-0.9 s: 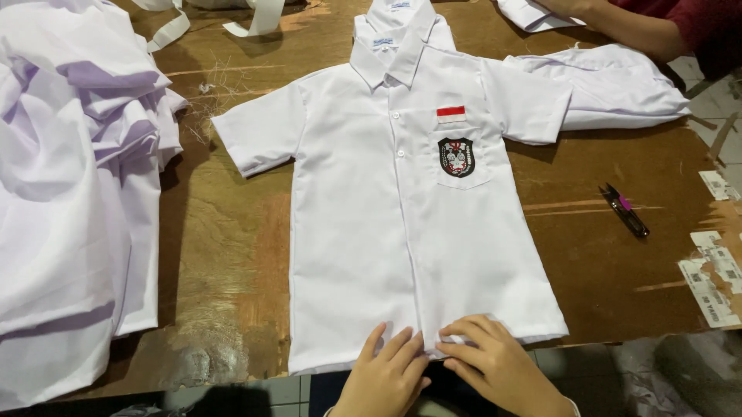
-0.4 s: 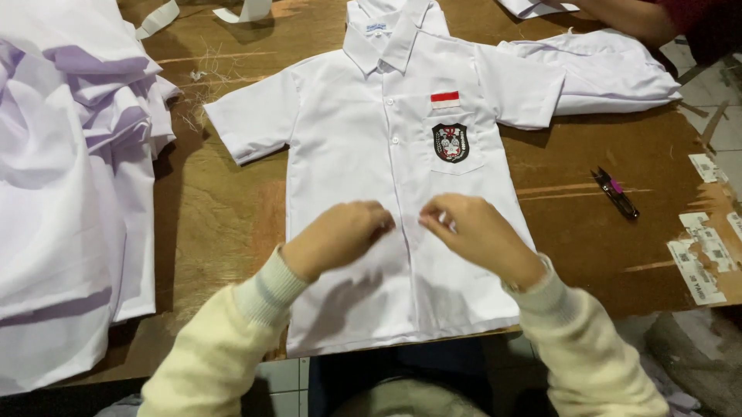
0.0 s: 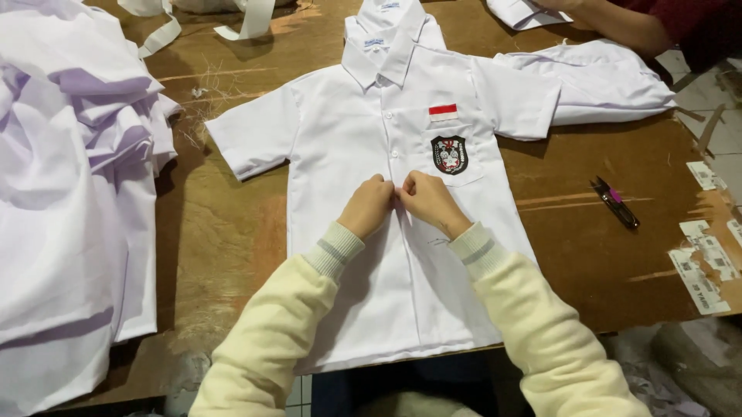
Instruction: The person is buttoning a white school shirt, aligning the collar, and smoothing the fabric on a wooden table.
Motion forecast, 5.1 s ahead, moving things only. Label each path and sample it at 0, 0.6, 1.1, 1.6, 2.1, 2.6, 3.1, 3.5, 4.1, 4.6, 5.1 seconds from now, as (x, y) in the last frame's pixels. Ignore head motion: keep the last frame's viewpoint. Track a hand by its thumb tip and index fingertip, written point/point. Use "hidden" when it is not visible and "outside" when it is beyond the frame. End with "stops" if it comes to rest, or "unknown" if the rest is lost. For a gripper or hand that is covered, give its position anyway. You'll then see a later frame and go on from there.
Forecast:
left hand: (391, 207)/(387, 202) (395, 206)/(393, 194) (401, 201)/(397, 198) (405, 199)/(400, 197) (405, 195)/(401, 193) stops
right hand: (399, 193)/(406, 195) (402, 196)/(410, 197) (414, 194)/(413, 195) stops

